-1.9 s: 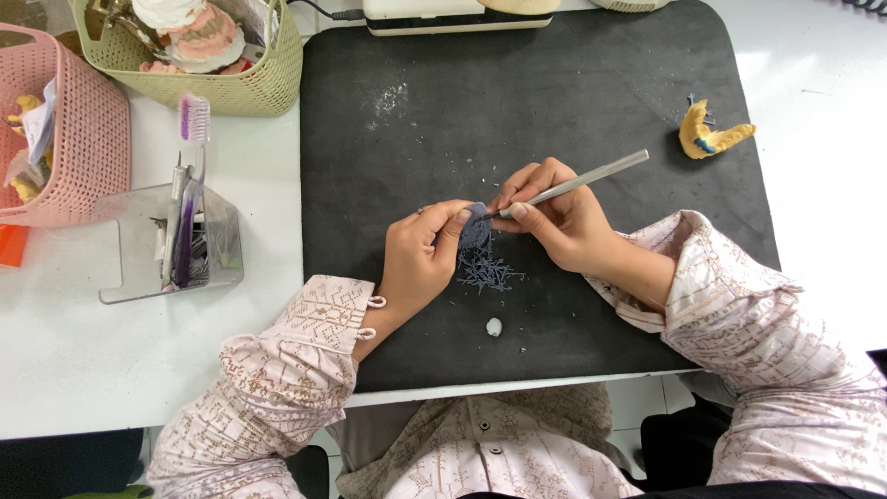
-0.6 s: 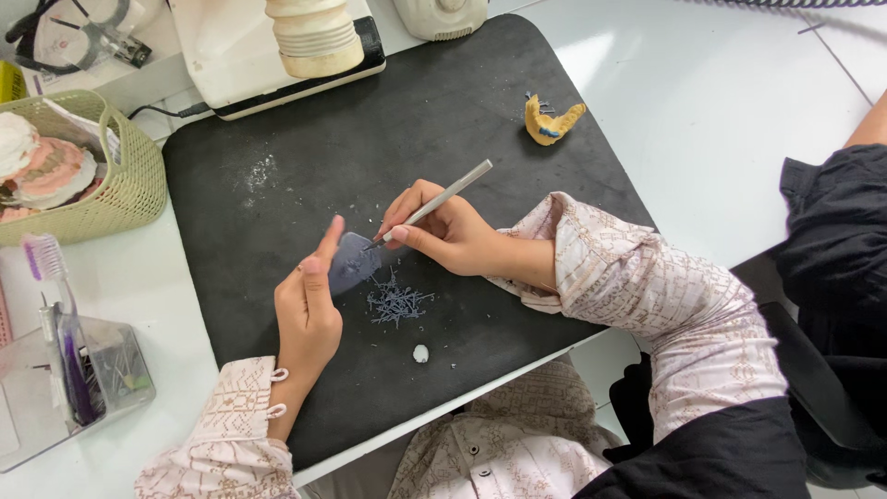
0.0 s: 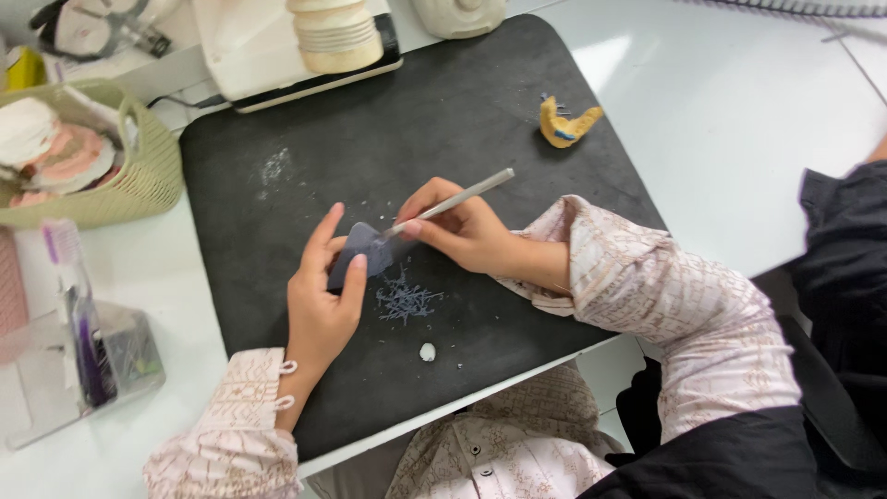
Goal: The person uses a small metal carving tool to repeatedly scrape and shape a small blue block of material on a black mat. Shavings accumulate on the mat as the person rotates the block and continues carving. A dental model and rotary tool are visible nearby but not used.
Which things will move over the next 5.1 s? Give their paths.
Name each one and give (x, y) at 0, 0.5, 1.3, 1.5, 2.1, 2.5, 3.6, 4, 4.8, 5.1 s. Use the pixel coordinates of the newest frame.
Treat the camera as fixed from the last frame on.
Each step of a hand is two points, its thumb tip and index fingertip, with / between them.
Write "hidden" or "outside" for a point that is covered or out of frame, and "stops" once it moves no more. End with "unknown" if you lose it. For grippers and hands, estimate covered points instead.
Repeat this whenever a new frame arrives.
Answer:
small blue-gray plate: (360, 255) (358, 252) (373, 256) (373, 257) (376, 261) (374, 261) (342, 243) (365, 254) stops
left hand: (360, 258)/(335, 209) (357, 257)/(354, 221) (361, 255)/(368, 246) (361, 254)/(368, 249) (362, 257)/(370, 254) (362, 257)/(369, 252) (325, 242)/(332, 239) (356, 252)/(362, 243) stops

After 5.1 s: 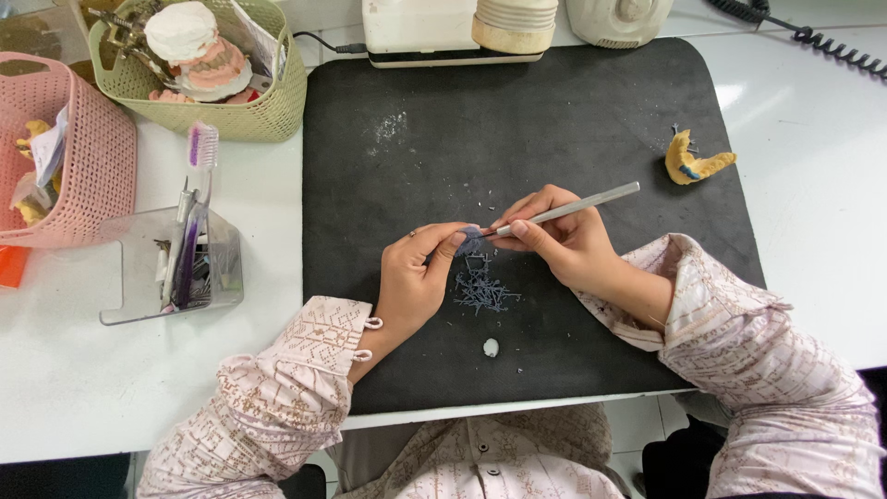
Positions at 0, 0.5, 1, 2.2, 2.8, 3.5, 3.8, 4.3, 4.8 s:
small blue-gray plate: (468, 240) (470, 239) (470, 242) (458, 230) (446, 213) (443, 214) (446, 231) (448, 210) (441, 203)
metal carving knife: (560, 211) (559, 209) (559, 210) (565, 244) (550, 240) (570, 215) (569, 213) (562, 214) (535, 194)
left hand: (463, 234)/(471, 228) (462, 235)/(471, 228) (466, 239)/(472, 231) (440, 225)/(456, 208) (449, 236)/(436, 187) (443, 229)/(434, 201) (452, 238)/(442, 223) (438, 213)/(449, 174) (429, 218)/(431, 160)
right hand: (519, 223)/(519, 223) (514, 229)/(516, 228) (510, 235)/(509, 232) (516, 243)/(514, 233) (516, 240)/(509, 225) (533, 216)/(521, 205) (529, 218)/(521, 208) (529, 217)/(524, 215) (572, 218)/(519, 170)

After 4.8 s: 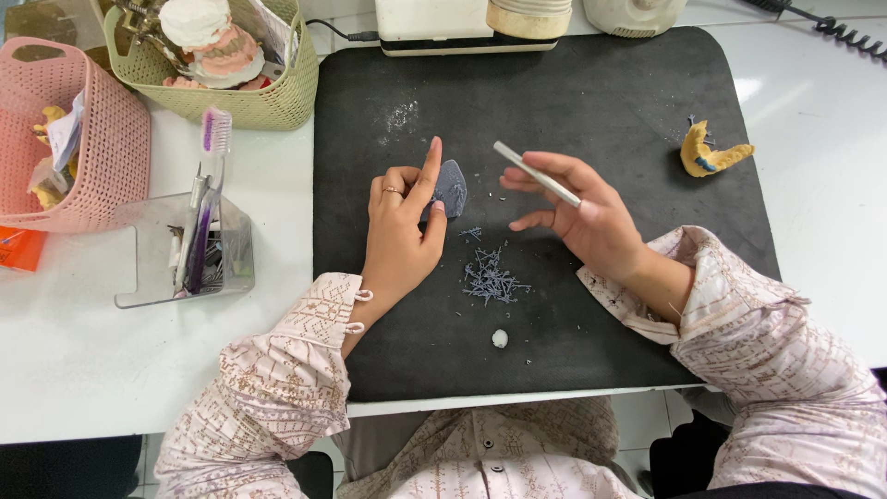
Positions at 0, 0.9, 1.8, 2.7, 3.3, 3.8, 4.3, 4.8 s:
small blue-gray plate: (449, 190) (465, 193) (477, 198) (484, 199) (483, 201) (466, 189) (448, 177) (441, 188)
metal carving knife: (543, 179) (551, 198) (545, 194) (544, 204) (543, 199) (542, 200) (535, 207) (523, 202)
left hand: (437, 206)/(440, 147) (455, 204)/(460, 172) (463, 209)/(472, 175) (467, 207)/(483, 181) (465, 207)/(481, 184) (453, 198)/(456, 168) (446, 195)/(428, 180) (437, 205)/(434, 167)
right hand: (581, 202)/(528, 156) (532, 215)/(505, 208) (509, 215)/(516, 210) (517, 222)/(512, 219) (524, 231)/(514, 221) (508, 224)/(510, 215) (501, 226)/(499, 213) (514, 217)/(492, 207)

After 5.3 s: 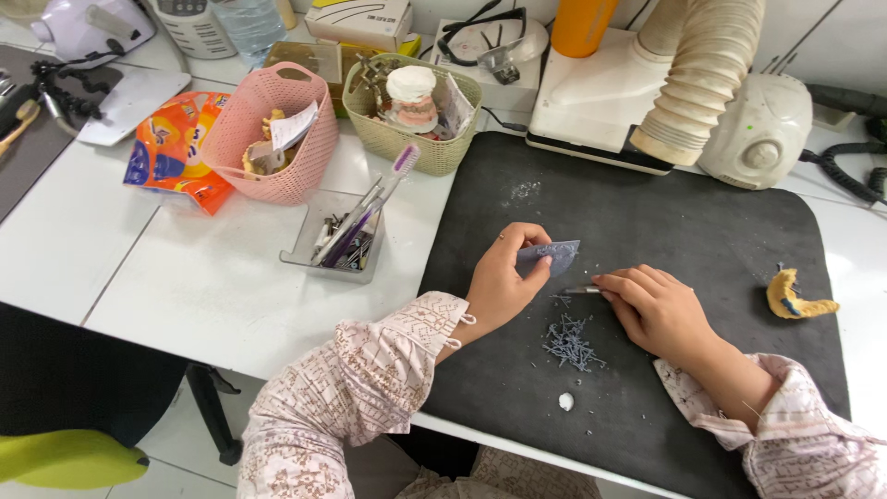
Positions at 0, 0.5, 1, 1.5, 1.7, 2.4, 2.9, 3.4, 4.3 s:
small blue-gray plate: (552, 256) (553, 254) (563, 262) (565, 268) stops
metal carving knife: (617, 288) (631, 291) (645, 285) (637, 292) (638, 295) stops
left hand: (547, 260)/(543, 242) (550, 248)/(535, 236) (553, 256)/(535, 256) (550, 253)/(535, 259) (546, 252)/(533, 261) (561, 249)/(540, 259) (565, 258)/(566, 259) (359, 52)/(358, 52) (387, 87)/(385, 67)
right hand: (606, 294)/(598, 282) (606, 295)/(601, 283) (612, 293)/(611, 280) (619, 296)/(614, 288) (628, 289)/(621, 283) (622, 288)/(627, 288) (615, 289)/(626, 289) (619, 287)/(626, 288) (619, 282)/(627, 283)

